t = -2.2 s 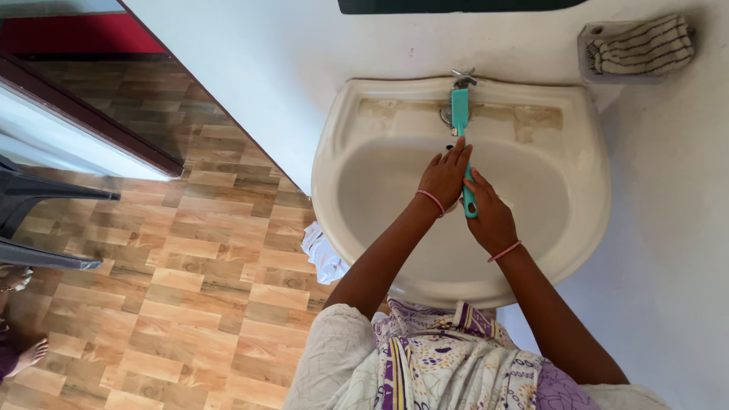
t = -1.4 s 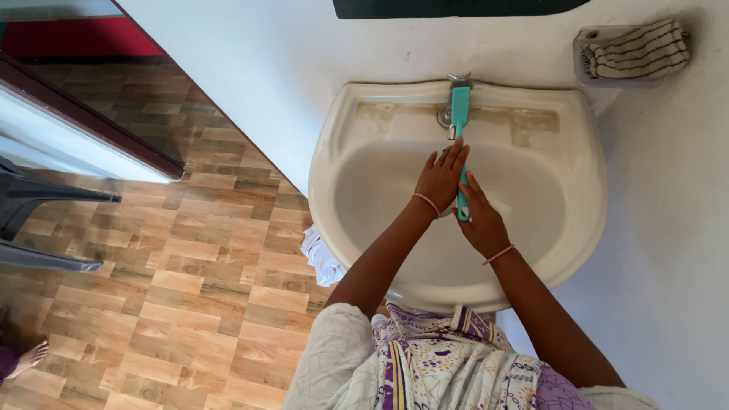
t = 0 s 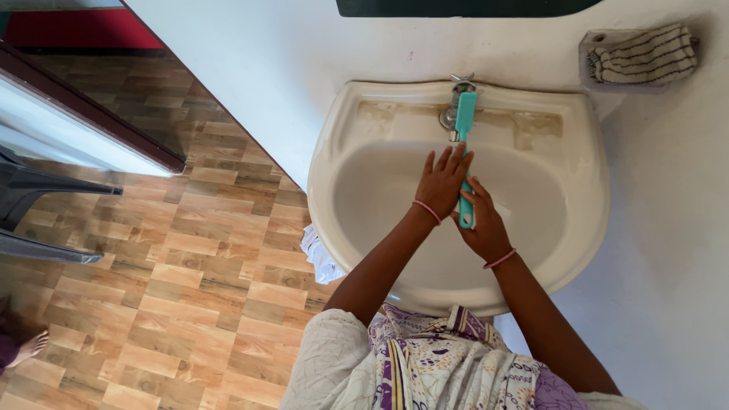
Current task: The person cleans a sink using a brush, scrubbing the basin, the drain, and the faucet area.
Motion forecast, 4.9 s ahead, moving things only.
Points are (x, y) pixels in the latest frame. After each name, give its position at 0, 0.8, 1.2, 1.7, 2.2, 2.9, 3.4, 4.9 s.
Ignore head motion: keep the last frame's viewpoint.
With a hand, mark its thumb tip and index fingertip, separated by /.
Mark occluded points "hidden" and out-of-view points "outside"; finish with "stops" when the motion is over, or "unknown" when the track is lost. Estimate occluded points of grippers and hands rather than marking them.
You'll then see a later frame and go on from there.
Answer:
teal scrub brush: (464, 157) (464, 150) (463, 149) (468, 154) (472, 157) (479, 148) (468, 148) (469, 154)
left hand: (462, 180)/(468, 151) (462, 182)/(462, 162) (460, 182)/(459, 159) (467, 187)/(464, 162) (470, 189)/(468, 164) (466, 187)/(468, 166) (452, 181)/(445, 161) (461, 200)/(472, 167)
right hand: (451, 214)/(462, 190) (450, 220)/(462, 189) (453, 216)/(461, 188) (464, 215)/(479, 177) (467, 217)/(481, 179) (471, 208)/(488, 173) (470, 207)/(482, 171) (464, 215)/(479, 178)

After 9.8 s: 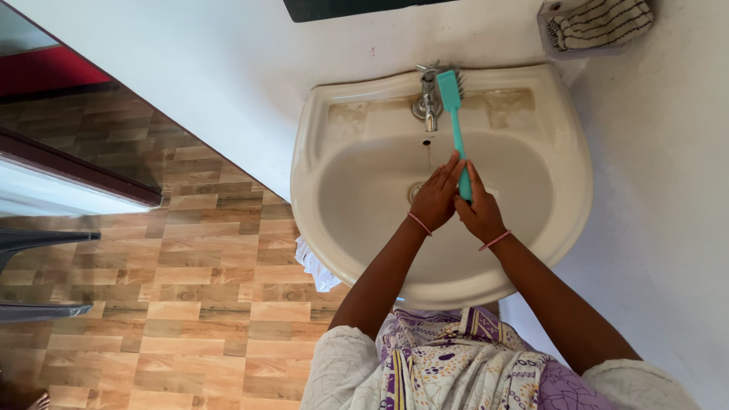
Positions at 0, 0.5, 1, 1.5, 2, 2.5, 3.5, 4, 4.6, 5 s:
teal scrub brush: (457, 134) (454, 133) (449, 138) (450, 135) (453, 130) (470, 121) (450, 134) (452, 132) (442, 136) (458, 133)

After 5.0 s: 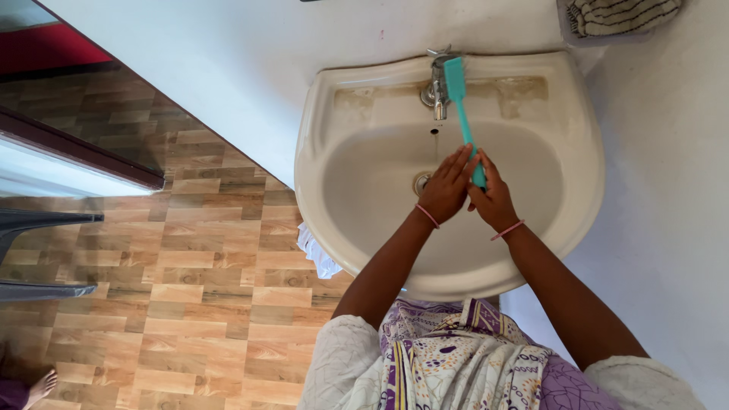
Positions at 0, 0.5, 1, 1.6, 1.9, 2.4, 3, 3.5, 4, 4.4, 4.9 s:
teal scrub brush: (465, 123) (472, 117) (459, 120) (455, 124) (455, 123) (453, 127) (445, 131) (444, 122) (448, 122) (450, 121) (442, 121)
left hand: (469, 180)/(476, 155) (462, 176)/(475, 152) (458, 176)/(470, 152) (456, 177)/(468, 152) (457, 177)/(468, 151) (453, 174)/(465, 149) (452, 171)/(454, 145) (447, 165)/(453, 140) (447, 165)/(454, 141) (442, 164)/(446, 140) (436, 161)/(441, 137)
right hand: (472, 185)/(482, 149) (472, 182)/(486, 147) (470, 184)/(477, 147) (467, 187)/(474, 150) (467, 186)/(474, 149) (464, 187)/(472, 150) (453, 191)/(462, 154) (448, 178)/(461, 149) (450, 173)/(462, 146) (455, 170)/(465, 144) (452, 167)/(459, 141)

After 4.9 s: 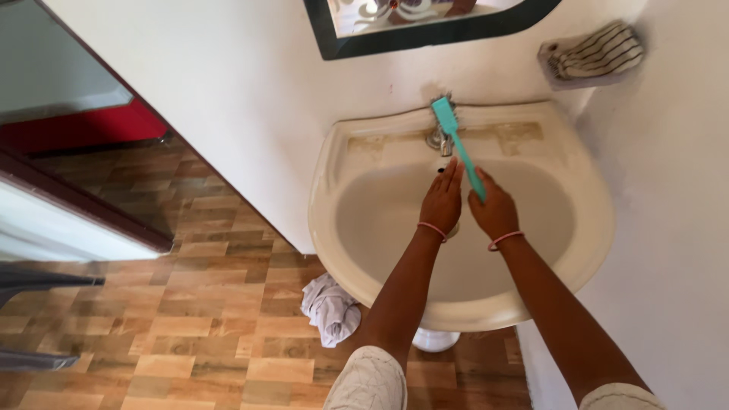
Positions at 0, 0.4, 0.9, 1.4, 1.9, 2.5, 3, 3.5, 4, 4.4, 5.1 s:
teal scrub brush: (460, 148) (464, 148) (477, 142) (481, 141) (475, 152) (506, 140) (491, 136) (475, 145) (473, 150) (474, 148) (472, 141)
left hand: (454, 190)/(459, 165) (454, 187)/(457, 163) (453, 188)/(451, 162) (452, 189)/(450, 163) (449, 191)/(448, 164) stops
right hand: (472, 192)/(478, 167) (477, 190)/(483, 166) (487, 187)/(494, 163) (491, 189)/(499, 164) (491, 194)/(496, 170) (510, 185)/(522, 163) (495, 179)/(507, 162) (484, 182)/(493, 168) (484, 185)/(493, 174) (493, 184)/(499, 172) (491, 181)/(497, 166)

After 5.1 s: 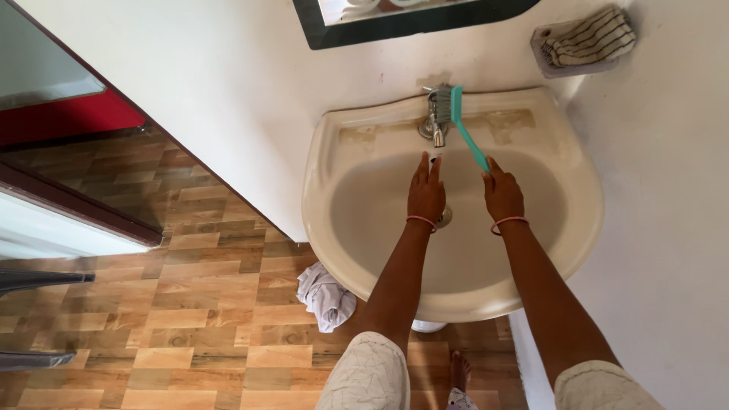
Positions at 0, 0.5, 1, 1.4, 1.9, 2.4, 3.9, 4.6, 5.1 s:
teal scrub brush: (465, 133) (467, 143) (466, 146) (470, 146) (478, 142) (480, 133) (447, 131) (442, 149) (441, 151)
left hand: (440, 183)/(437, 158) (432, 190)/(431, 165) (420, 198)/(418, 174) (429, 200)/(428, 174) (436, 203)/(437, 178) (434, 202)/(435, 176) (448, 157)/(448, 132) (438, 176)/(445, 151) (437, 177)/(442, 151)
right hand: (484, 172)/(490, 157) (487, 180)/(491, 167) (490, 180)/(495, 167) (496, 178)/(500, 163) (501, 179)/(506, 164) (498, 174)/(504, 157) (458, 188)/(467, 154) (446, 206)/(455, 176) (445, 207)/(457, 176)

